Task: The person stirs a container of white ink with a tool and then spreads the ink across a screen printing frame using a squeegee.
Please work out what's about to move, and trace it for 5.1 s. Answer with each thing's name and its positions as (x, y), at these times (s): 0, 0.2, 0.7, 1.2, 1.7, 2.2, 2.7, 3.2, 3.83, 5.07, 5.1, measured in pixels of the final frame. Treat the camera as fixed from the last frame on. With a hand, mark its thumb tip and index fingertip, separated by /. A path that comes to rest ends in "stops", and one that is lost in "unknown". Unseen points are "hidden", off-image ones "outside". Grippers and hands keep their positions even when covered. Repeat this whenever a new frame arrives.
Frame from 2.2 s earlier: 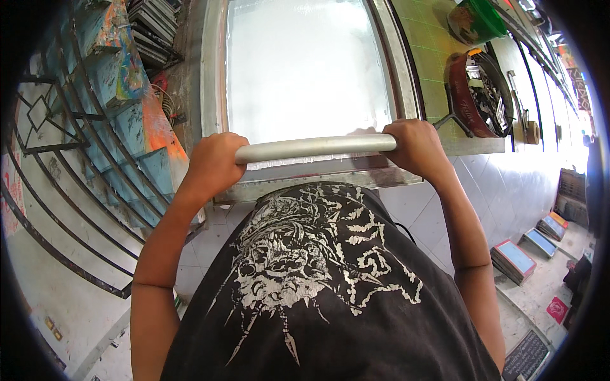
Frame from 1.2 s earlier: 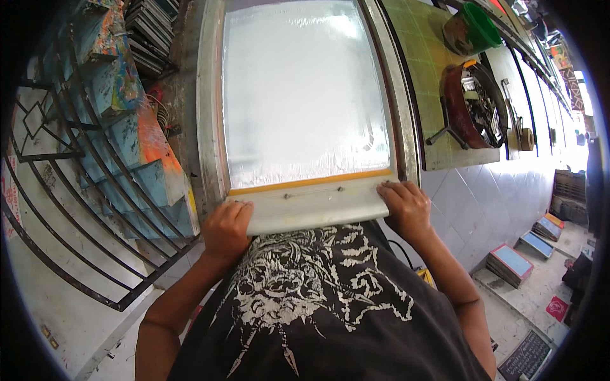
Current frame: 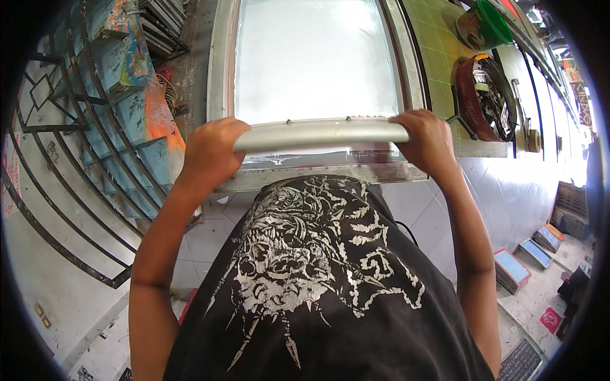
aluminum squeegee with yellow blade: (319, 134) (319, 174) (319, 173) (319, 118) (322, 179) (321, 171) (322, 162) (324, 170) (323, 178) (323, 161) (324, 162)
left hand: (237, 154)/(246, 133) (243, 186)/(250, 171) (243, 187)/(249, 173) (237, 137)/(243, 123) (247, 191)/(253, 179) (246, 188)/(253, 172) (246, 179)/(253, 165) (246, 183)/(251, 166) (248, 191)/(254, 178) (243, 180)/(250, 159) (243, 183)/(251, 162)
right hand: (400, 137)/(394, 127) (398, 171)/(392, 163) (393, 173)/(389, 163) (397, 128)/(395, 119) (395, 180)/(392, 171) (393, 172)/(389, 162) (390, 160)/(389, 150) (402, 166)/(399, 161) (399, 181)/(392, 169) (405, 160)/(399, 150) (404, 164)/(398, 155)

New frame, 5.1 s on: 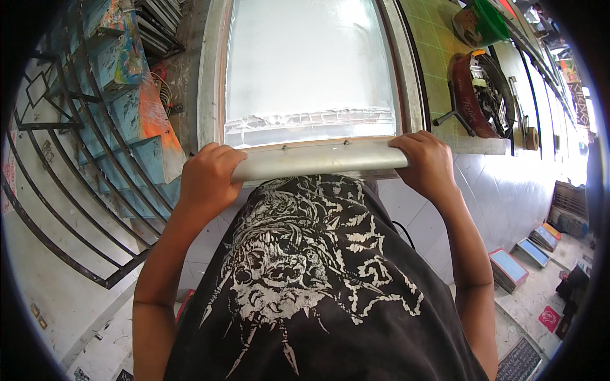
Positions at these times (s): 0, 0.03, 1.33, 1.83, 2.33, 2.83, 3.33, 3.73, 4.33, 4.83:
aluminum squeegee with yellow blade: (316, 157) (318, 158) (315, 132) (319, 156) (319, 175) (318, 168) (315, 158) (315, 171) (315, 174) (312, 157)
left hand: (234, 177)/(242, 156) (235, 180)/(242, 159) (234, 145)/(239, 131) (233, 171)/(241, 152) (237, 192)/(247, 173) (236, 183)/(244, 164) (231, 178)/(243, 157) (236, 189)/(243, 171) (234, 191)/(242, 174) (232, 180)/(241, 160)
right hand: (402, 157)/(395, 147) (401, 161)/(395, 151) (394, 137)/(391, 126) (404, 160)/(399, 148) (400, 179)/(393, 169) (401, 171)/(394, 160) (398, 162)/(393, 152) (390, 169)/(387, 162) (399, 179)/(391, 167) (390, 163)/(387, 156)

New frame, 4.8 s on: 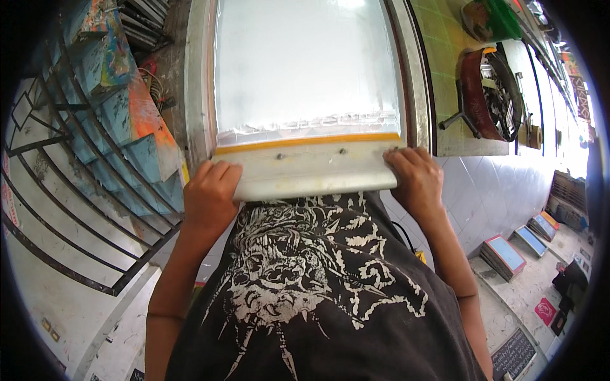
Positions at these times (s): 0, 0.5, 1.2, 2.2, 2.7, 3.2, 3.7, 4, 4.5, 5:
aluminum squeegee with yellow blade: (312, 168) (314, 186) (316, 190) (308, 99) (300, 12) outside (313, 96) (318, 180) (315, 173) (315, 175)
left hand: (229, 194)/(237, 173) (231, 208)/(240, 190) (227, 213)/(237, 193) (226, 127)/(234, 106) (226, 32)/(234, 15) outside (207, 133)/(214, 106) (231, 202)/(239, 181) (233, 197)/(241, 177) (228, 193)/(234, 172)
right hand: (394, 171)/(390, 164) (399, 183)/(395, 175) (400, 189)/(396, 180) (388, 100)/(386, 92) (374, 21)/(369, 8) outside (421, 103)/(414, 90) (403, 180)/(398, 170) (394, 173)/(390, 164) (401, 172)/(397, 164)

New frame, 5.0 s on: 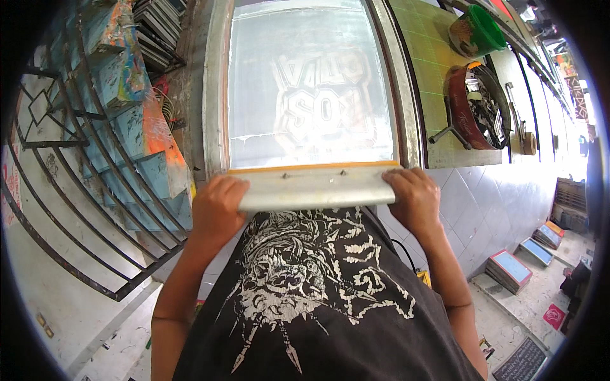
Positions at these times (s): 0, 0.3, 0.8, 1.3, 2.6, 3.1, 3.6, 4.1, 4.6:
aluminum squeegee with yellow blade: (315, 187) (313, 156) (304, 50) outside (318, 176) (315, 156) (317, 148) (314, 156) (303, 42)
left hand: (238, 203)/(244, 183) (239, 178)/(248, 158) (239, 65)/(246, 49) (236, 4)/outside (246, 182)/(250, 171) (236, 177)/(243, 159) (242, 171)/(249, 152) (242, 175)/(249, 160) (239, 59)/(246, 43)
right hand: (393, 184)/(388, 176) (384, 154)/(380, 147) (370, 54)/(364, 41) outside (392, 172)/(389, 167) (397, 158)/(393, 152) (389, 158)/(384, 149) (384, 154)/(381, 147) (367, 47)/(363, 34)

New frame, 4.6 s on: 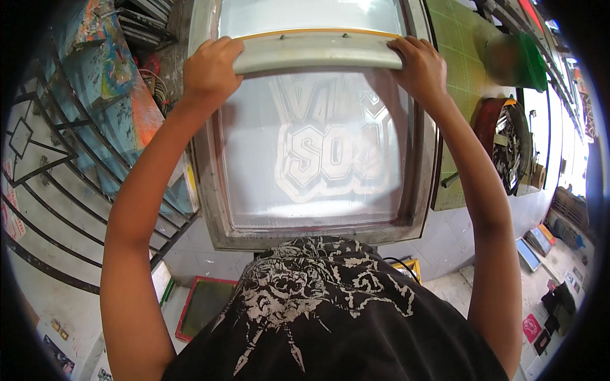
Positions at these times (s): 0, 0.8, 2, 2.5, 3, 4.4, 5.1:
aluminum squeegee with yellow blade: (315, 50) (323, 221) (322, 169) (317, 18) (322, 34) outside (323, 231)
left hand: (231, 68)/(239, 48) (237, 229)/(241, 215) (240, 187)/(248, 167) (235, 39)/(240, 23) (206, 66)/(207, 47) (234, 17)/(237, 4) (235, 237)/(242, 226)
right hand: (394, 61)/(392, 44) (413, 215)/(409, 208) (398, 169)/(397, 160) (390, 34)/(391, 20) (427, 62)/(431, 41) (385, 11)/outside (412, 226)/(406, 221)

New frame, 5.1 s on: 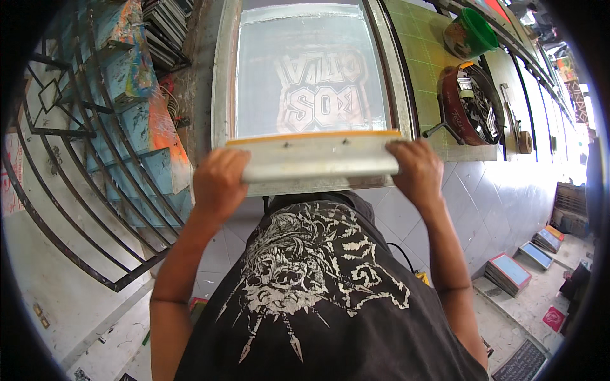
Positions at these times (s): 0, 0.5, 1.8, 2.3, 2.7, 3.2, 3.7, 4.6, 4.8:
aluminum squeegee with yellow blade: (317, 156) (316, 177) (310, 53) (302, 3) (315, 134) (314, 133) (314, 165) (303, 7) outside
left hand: (239, 172)/(247, 153) (252, 194)/(258, 177) (250, 70)/(257, 55) (248, 12)/(249, 5) (236, 149)/(243, 130) (245, 154)/(251, 135) (247, 183)/(255, 164) (248, 15)/(251, 9) (239, 10)/(242, 1)
right hand: (399, 156)/(391, 147) (381, 176)/(377, 169) (369, 60)/(366, 49) (356, 9)/(357, 0) (396, 134)/(390, 124) (383, 138)/(378, 127) (381, 167)/(377, 158) (354, 13)/(356, 4) (364, 7)/outside

